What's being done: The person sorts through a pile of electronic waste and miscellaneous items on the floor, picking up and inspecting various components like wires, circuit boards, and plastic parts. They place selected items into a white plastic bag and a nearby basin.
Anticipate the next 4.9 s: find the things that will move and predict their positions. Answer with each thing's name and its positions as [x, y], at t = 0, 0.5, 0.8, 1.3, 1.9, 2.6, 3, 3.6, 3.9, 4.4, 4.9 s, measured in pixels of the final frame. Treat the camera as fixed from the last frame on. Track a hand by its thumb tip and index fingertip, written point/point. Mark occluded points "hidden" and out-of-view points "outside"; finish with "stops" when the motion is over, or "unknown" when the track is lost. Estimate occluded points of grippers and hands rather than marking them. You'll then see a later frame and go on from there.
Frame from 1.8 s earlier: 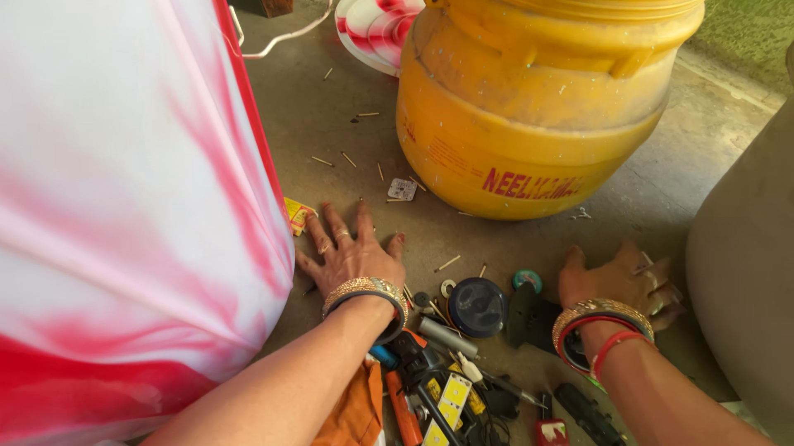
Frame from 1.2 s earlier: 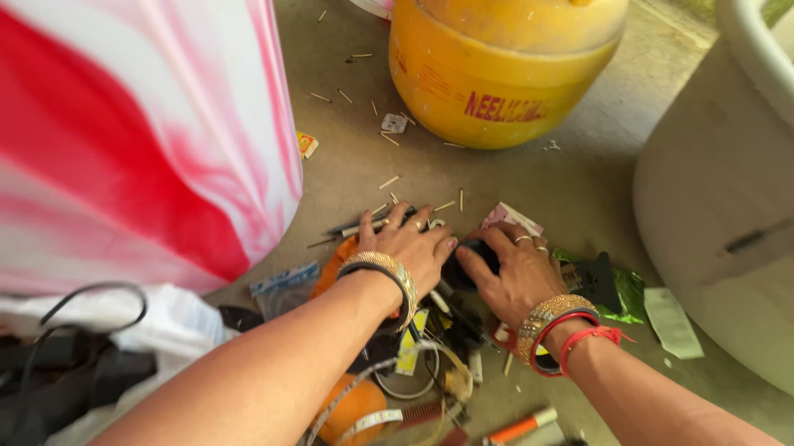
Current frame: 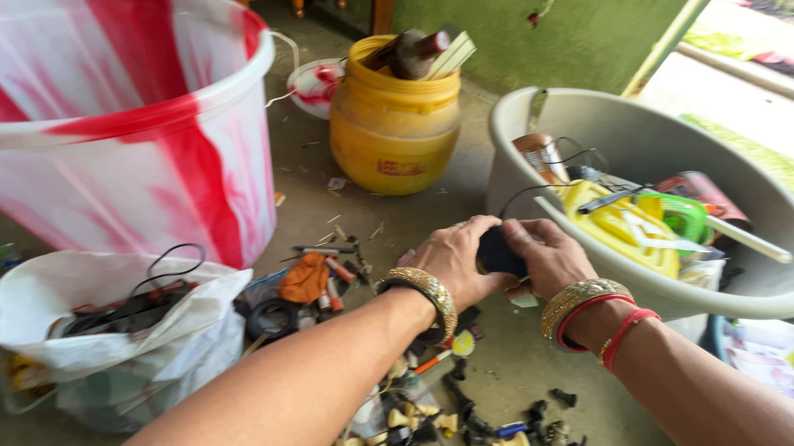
round black container with orange lid: [500, 251] [668, 193] stops
grey cylindrical tube: hidden hidden hidden hidden hidden [405, 282] [489, 222] [476, 234] [438, 244] [306, 234] [206, 269]
small teal cap: [408, 310] [408, 310] [408, 310] [408, 310] [408, 310] [418, 309] [565, 184] hidden hidden hidden hidden
white plastic bag: [124, 334] [124, 334] [124, 334] [124, 334] [124, 334] [124, 334] [124, 334] [124, 334] [124, 334] [124, 334] [192, 327]
left hand: [511, 282]/[498, 222] [602, 251]/[606, 200] [525, 268]/[530, 228] [389, 317]/[401, 297] [377, 316]/[387, 305] [394, 286]/[382, 279] [490, 229]/[476, 224] [476, 245]/[469, 229] [425, 261]/[421, 239] [272, 252]/[264, 229] [153, 283]/[146, 261]
right hand: [510, 226]/[509, 231] [695, 188]/[738, 170] [577, 240]/[578, 226] [439, 323]/[431, 306] [445, 338]/[408, 311] [429, 324]/[422, 311] [550, 208]/[562, 181] [514, 269]/[496, 242] [439, 266]/[440, 235] [274, 247]/[277, 231] [188, 269]/[188, 240]

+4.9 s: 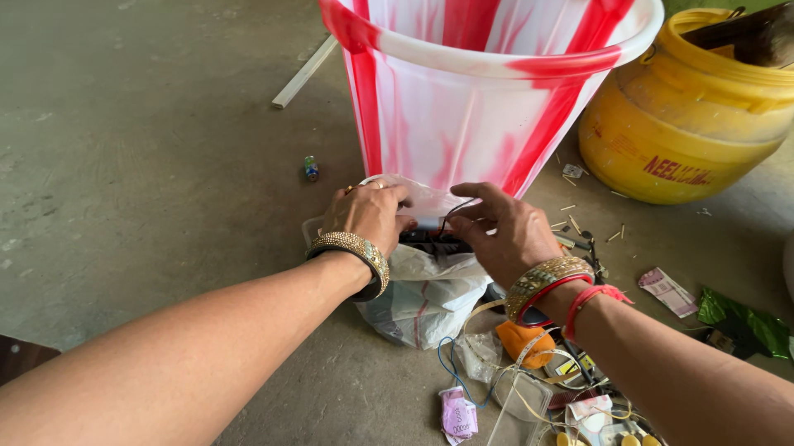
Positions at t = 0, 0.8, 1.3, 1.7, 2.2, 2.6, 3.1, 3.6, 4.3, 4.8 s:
grey cylindrical tube: [426, 223] [383, 229] stops
black plastic ring: hidden hidden [541, 299] [608, 294] [770, 248] outside outside outside outside outside
orange plastic cup with wires: [526, 342] [526, 342] [526, 342] [547, 355] [724, 253] outside outside outside outside outside
white plastic bag: [416, 273] [432, 270] stops
crumpled clear plastic wrapper: [478, 356] [478, 356] [513, 356] [546, 356] [595, 356] [774, 342] hidden hidden hidden hidden
left hand: [412, 223]/[410, 201] [492, 306]/[506, 292] [531, 385]/[510, 304] [529, 355]/[535, 325] [697, 269]/[716, 240] outside outside outside outside outside
right hand: [456, 222]/[458, 194] [517, 332]/[499, 320] [539, 340]/[533, 315] [597, 322]/[601, 304] [737, 272]/[755, 259] outside outside outside outside outside

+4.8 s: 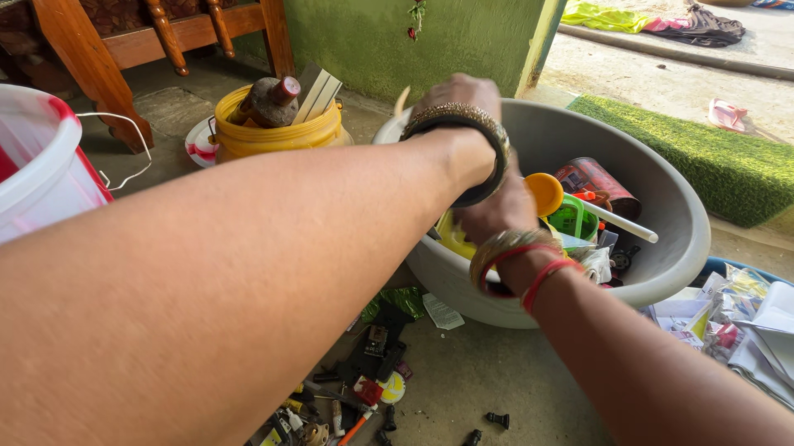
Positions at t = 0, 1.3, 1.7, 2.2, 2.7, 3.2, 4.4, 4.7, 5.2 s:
black plastic plate with circuit board: [376, 343] [376, 343] [376, 343] [376, 343] [366, 343] [341, 341] [327, 329] [338, 326] [327, 323]
left hand: [469, 117]/[459, 105] [410, 231]/[417, 197] [351, 313]/[349, 296] [348, 371]/[358, 355] [319, 393]/[332, 369] [338, 394]/[312, 306] [323, 348]/[338, 337] [344, 362]/[324, 317] [344, 347]/[318, 296]
right hand: [436, 202]/[448, 181] [440, 203]/[437, 181] [384, 312]/[375, 294] [390, 373]/[368, 349] [373, 387]/[356, 372] [359, 312]/[346, 306] [360, 295]/[365, 270] [368, 297]/[375, 270] [357, 294]/[366, 269]

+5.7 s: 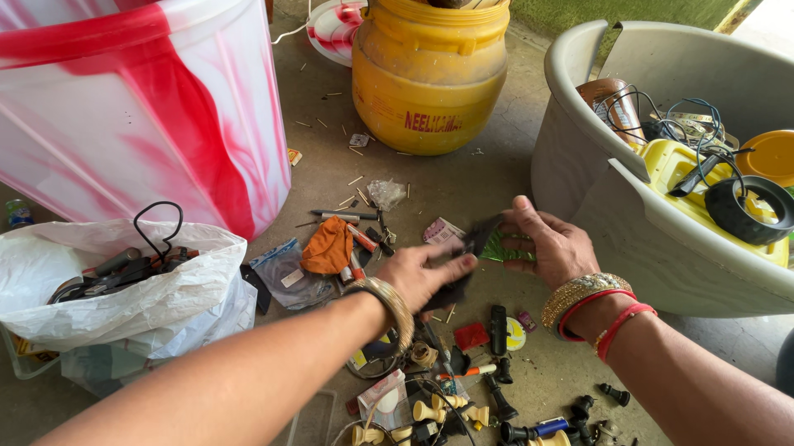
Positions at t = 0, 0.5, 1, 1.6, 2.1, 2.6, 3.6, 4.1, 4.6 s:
black plastic plate with circuit board: [462, 263] [458, 272] [388, 242] [198, 213] outside [73, 234] hidden hidden hidden
black plastic clamp holder: [364, 303] [364, 303] [364, 303] [364, 303] [364, 303] [364, 303] [364, 303] [376, 310] [444, 255]
white plastic bag: [130, 297] [130, 297] [130, 297] [130, 297] [137, 308] [144, 307] [134, 289] stops
left hand: [470, 264]/[458, 250] [416, 210]/[463, 271] [381, 236]/[386, 230] [230, 219]/[173, 171] [120, 327]/[132, 270] [112, 261]/[94, 264] [270, 254]/[270, 246] [358, 316]/[360, 290] [417, 281]/[391, 230]
right hand: [524, 202]/[509, 214] [498, 235]/[498, 227] [448, 226]/[442, 217] [314, 224]/[306, 209] [180, 208]/[182, 195] [212, 221]/[208, 209] [340, 215]/[330, 203] [387, 365]/[365, 310] [470, 265]/[459, 230]

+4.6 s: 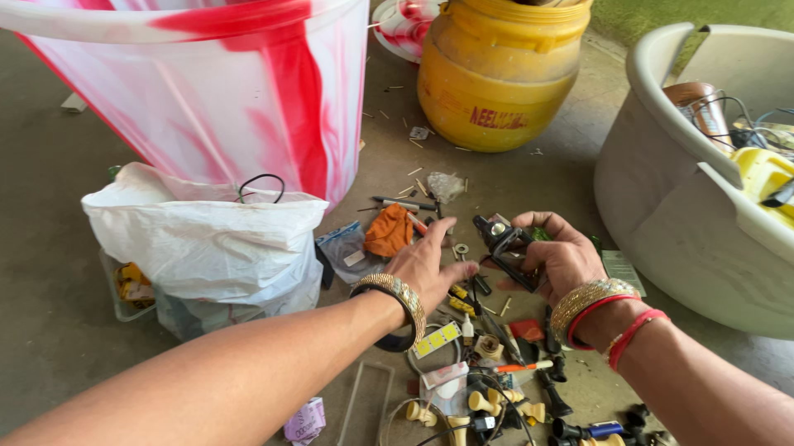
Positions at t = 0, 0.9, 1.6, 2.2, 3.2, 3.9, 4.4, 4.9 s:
black plastic clamp holder: [505, 245] outside [790, 142] [790, 142] [790, 142] hidden hidden hidden
short thin black wire: hidden [723, 138] [698, 192] [589, 218] [788, 158] hidden hidden hidden
metal nail clipper: [499, 334] [499, 334] [499, 334] [499, 334] [499, 334] [499, 334] [499, 334] [475, 308]
left hand: [474, 268]/[450, 217] [706, 143]/[687, 147] [673, 201]/[662, 199] [584, 217]/[577, 217] outside/[769, 159] [579, 253]/[579, 247] [458, 331]/[467, 299] [463, 349]/[466, 318]
right hand: [527, 257]/[518, 223] outside [765, 164]/[723, 164] [623, 235]/[605, 209] outside [705, 218]/[691, 197] [497, 328]/[489, 309] [494, 340]/[491, 315]

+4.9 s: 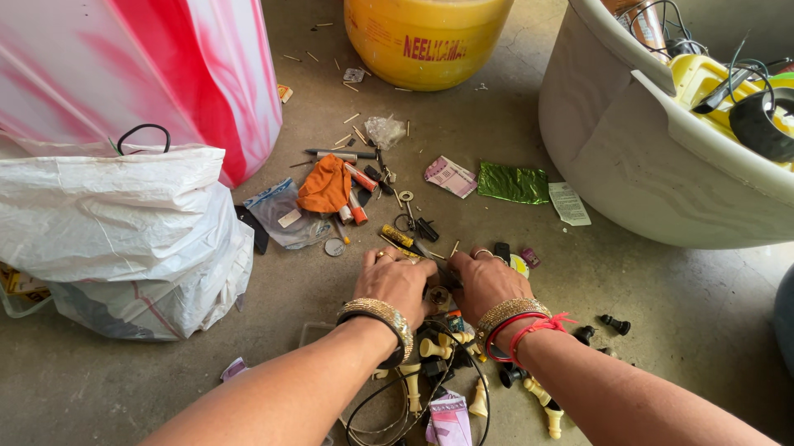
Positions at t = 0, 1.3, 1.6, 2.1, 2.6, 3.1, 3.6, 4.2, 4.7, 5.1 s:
small beige round fitting: [438, 296] [430, 201] [488, 110] hidden hidden hidden outside hidden hidden hidden
metal nail clipper: [437, 264] [458, 217] [515, 99] hidden hidden outside outside hidden hidden hidden
left hand: [428, 308]/[429, 276] [419, 183]/[430, 196] [473, 92]/[472, 118] outside unknown
right hand: [459, 295]/[455, 269] [469, 250]/[473, 238] [508, 158]/[518, 154] unknown

